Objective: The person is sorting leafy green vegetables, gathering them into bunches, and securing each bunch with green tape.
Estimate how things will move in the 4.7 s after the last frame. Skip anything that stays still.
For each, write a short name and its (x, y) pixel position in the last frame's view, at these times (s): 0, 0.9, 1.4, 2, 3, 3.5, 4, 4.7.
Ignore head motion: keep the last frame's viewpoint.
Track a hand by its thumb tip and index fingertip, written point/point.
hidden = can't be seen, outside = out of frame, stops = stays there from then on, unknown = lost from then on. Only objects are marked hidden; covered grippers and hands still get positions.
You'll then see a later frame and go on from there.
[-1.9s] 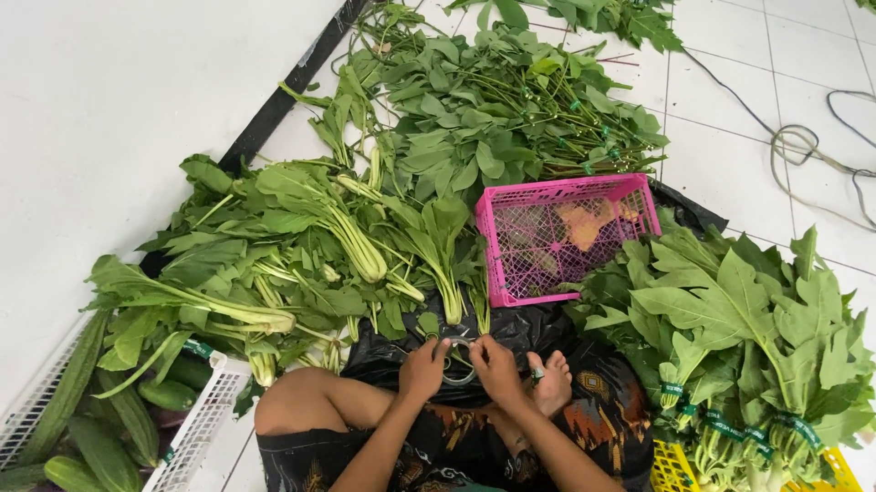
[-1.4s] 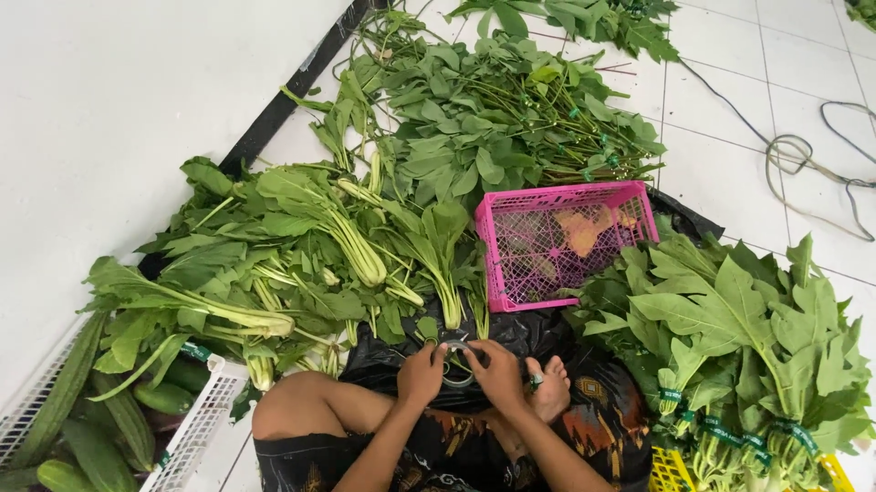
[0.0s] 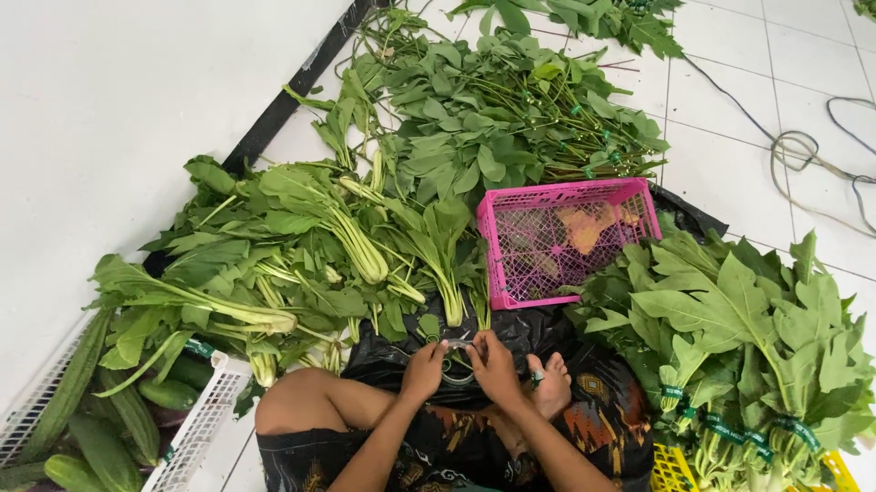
green tape roll: (458, 364) (459, 361) (452, 350) (432, 328) stops
left hand: (442, 345)/(445, 358) (442, 344)/(445, 358) (435, 333)/(440, 341) (412, 311)/(424, 307) (449, 336)/(422, 294) (448, 336)/(429, 300) stops
right hand: (470, 350)/(476, 346) (474, 344)/(480, 338) (475, 340)/(476, 330) (427, 327)/(435, 305) (453, 311)/(449, 305) (457, 310)/(458, 308) (437, 317)/(450, 308) (439, 308)/(447, 313)

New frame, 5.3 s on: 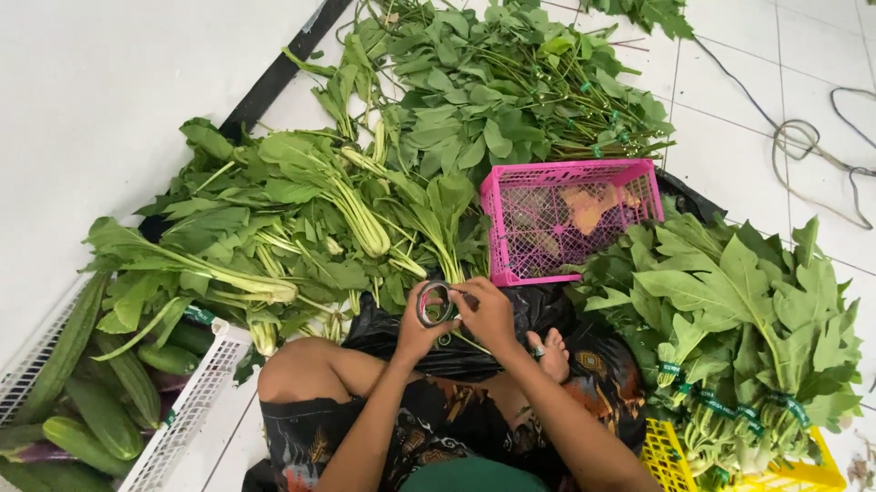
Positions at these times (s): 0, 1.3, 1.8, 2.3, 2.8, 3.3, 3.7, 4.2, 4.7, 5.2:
green tape roll: (437, 305) (446, 283) (454, 284) (452, 287) (444, 288) (441, 293) (446, 297) (438, 295) (438, 299) (448, 300)
left hand: (463, 323)/(431, 285) (469, 309)/(434, 249) (486, 315)/(432, 246) (481, 317)/(430, 247) (473, 321)/(425, 246) (470, 326)/(429, 253) (472, 332)/(433, 255) (465, 329)/(427, 252) (461, 335)/(430, 257) (472, 338)/(443, 262)
right hand: (451, 294)/(451, 288) (467, 266)/(464, 263) (477, 278)/(479, 268) (475, 283)/(481, 283) (478, 276)/(477, 272) (482, 282)/(477, 281) (482, 284)/(482, 285) (479, 285)/(475, 282) (478, 286)/(475, 286) (481, 287)/(483, 287)

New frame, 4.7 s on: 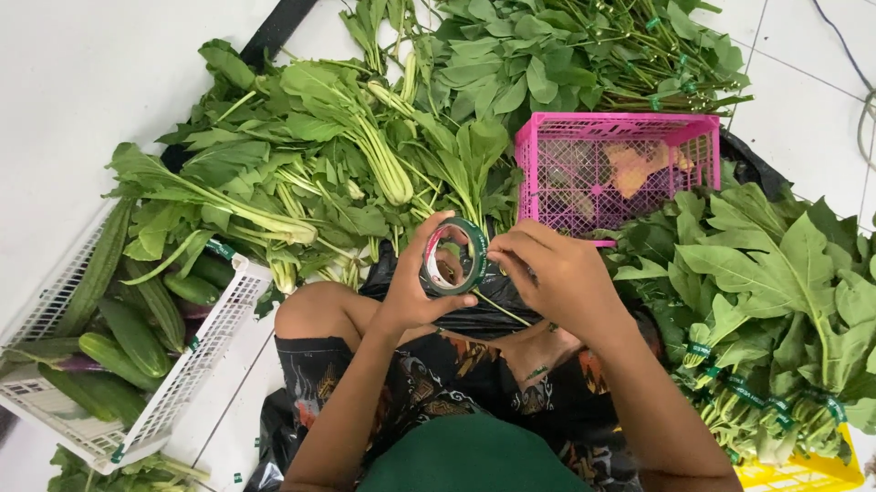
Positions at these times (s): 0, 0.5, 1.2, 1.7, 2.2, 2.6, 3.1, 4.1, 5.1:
green tape roll: (453, 257) (465, 259) (469, 269) (480, 281) (485, 294) (480, 289) (472, 276) (515, 301) (493, 284)
bunch of mustard greens: (467, 168) (467, 168) (467, 168) (467, 168) (467, 168) (467, 168) (467, 168) (485, 181) (473, 208)
left hand: (475, 298)/(448, 210) (487, 301)/(462, 217) (481, 269)/(477, 240) (489, 268)/(497, 268) (495, 268)/(498, 268) (475, 255)/(478, 258) (456, 250)/(455, 247) (492, 245)/(470, 245) (452, 254)/(464, 272)
right hand: (498, 247)/(495, 247) (502, 248)/(504, 248) (488, 265)/(489, 268) (492, 274)/(500, 267) (482, 285)/(471, 273) (468, 284)/(469, 272) (477, 273)/(474, 281) (522, 274)/(518, 276) (479, 265)/(480, 269)

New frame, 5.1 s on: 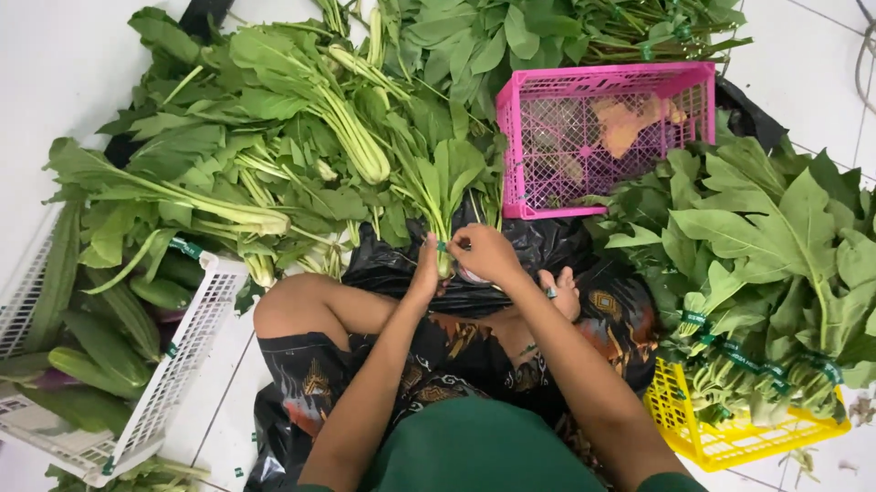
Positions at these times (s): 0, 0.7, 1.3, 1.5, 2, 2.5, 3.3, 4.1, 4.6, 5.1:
green tape roll: (471, 267) (471, 274) (476, 265) (477, 264) (474, 268) (461, 262) (443, 254) (446, 257) (433, 252) (427, 252)
bunch of mustard greens: (439, 191) (446, 190) (447, 187) (447, 187) (457, 191) (467, 196) (476, 196) (492, 201) (493, 197) (498, 190)
left hand: (429, 232)/(444, 248) (432, 245)/(440, 251) (425, 232)/(445, 244) (423, 232)/(443, 240) (432, 232)/(454, 251) (451, 247)/(460, 249) (464, 250)/(442, 243) (463, 262)/(458, 253) (447, 244)/(450, 245) (439, 241)/(440, 243)
right hand: (455, 247)/(457, 251) (454, 251)/(456, 259) (482, 248)/(481, 242) (472, 259)/(475, 249) (474, 268)/(462, 264) (471, 257)/(465, 266) (473, 259)/(468, 265) (480, 251)/(477, 259) stops

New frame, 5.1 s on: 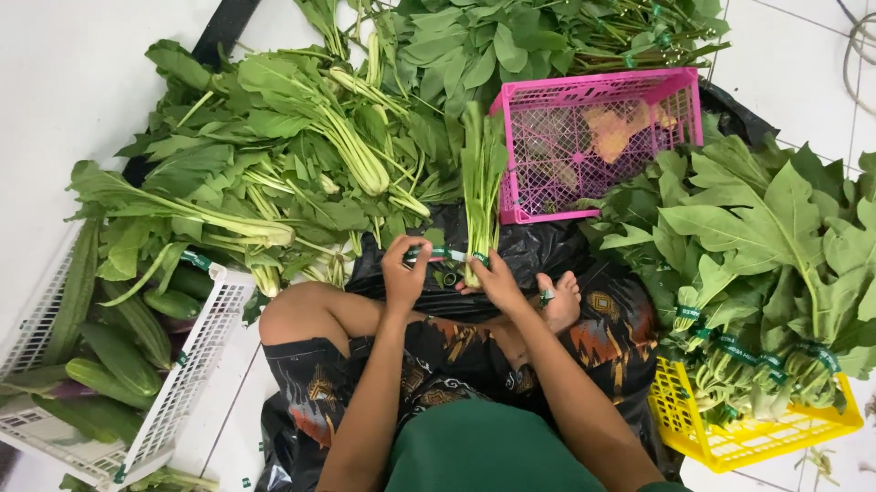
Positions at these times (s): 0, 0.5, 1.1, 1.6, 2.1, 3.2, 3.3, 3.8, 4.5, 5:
green tape roll: (418, 254) (436, 257) (440, 254) (475, 247) (483, 243) (455, 238) stops
bunch of mustard greens: (482, 191) (448, 198) (444, 197) (436, 192) (451, 200) (415, 198) stops
small scissors: (446, 275) (446, 275) (446, 275) (446, 275) (446, 275) (446, 275) (446, 275) (446, 275) (446, 275) (470, 269)
left hand: (429, 243)/(430, 246) (455, 248)/(454, 250) (457, 246)/(456, 248) (485, 246)/(493, 226) (463, 255)/(468, 261) (426, 248)/(426, 245) stops
right hand: (468, 257)/(468, 258) (466, 258)/(468, 257) (459, 274)/(474, 251) (485, 261)/(473, 261) (477, 252)/(481, 249) (464, 293)/(459, 283) (466, 289)/(459, 280) (490, 276)/(496, 264) (482, 268)/(481, 249) (473, 286)/(486, 264)

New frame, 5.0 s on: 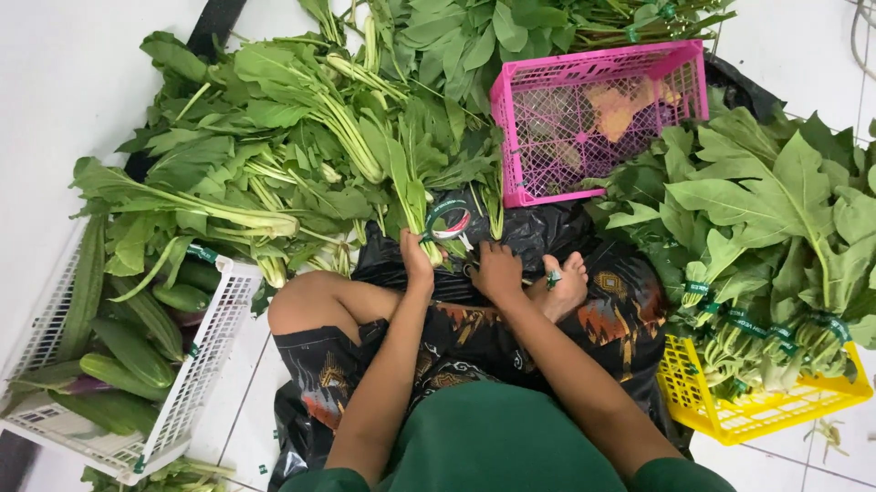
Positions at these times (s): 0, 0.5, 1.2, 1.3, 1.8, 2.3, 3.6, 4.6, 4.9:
green tape roll: (448, 219) (448, 216) (475, 211) (476, 214) (488, 227) (466, 238) (476, 197) stops
bunch of mustard greens: (408, 180) (407, 181) (436, 174) (437, 174) (456, 161) (424, 177) (747, 117) outside outside
small scissors: (469, 253) (480, 271) (474, 278) (475, 278) (473, 272) (475, 258) hidden (489, 248) (489, 248)
left hand: (420, 233)/(419, 234) (422, 233)/(419, 231) (445, 228)/(443, 224) (445, 230)/(441, 224) (448, 231)/(446, 223) (426, 231)/(426, 228) (716, 207)/(709, 132) outside outside
right hand: (473, 270)/(485, 247) (475, 263)/(487, 257) (465, 279)/(468, 277) (465, 278)/(467, 275) (470, 279)/(471, 269) (476, 270)/(483, 264) (742, 300)/(766, 275) (845, 322)/(873, 300) outside

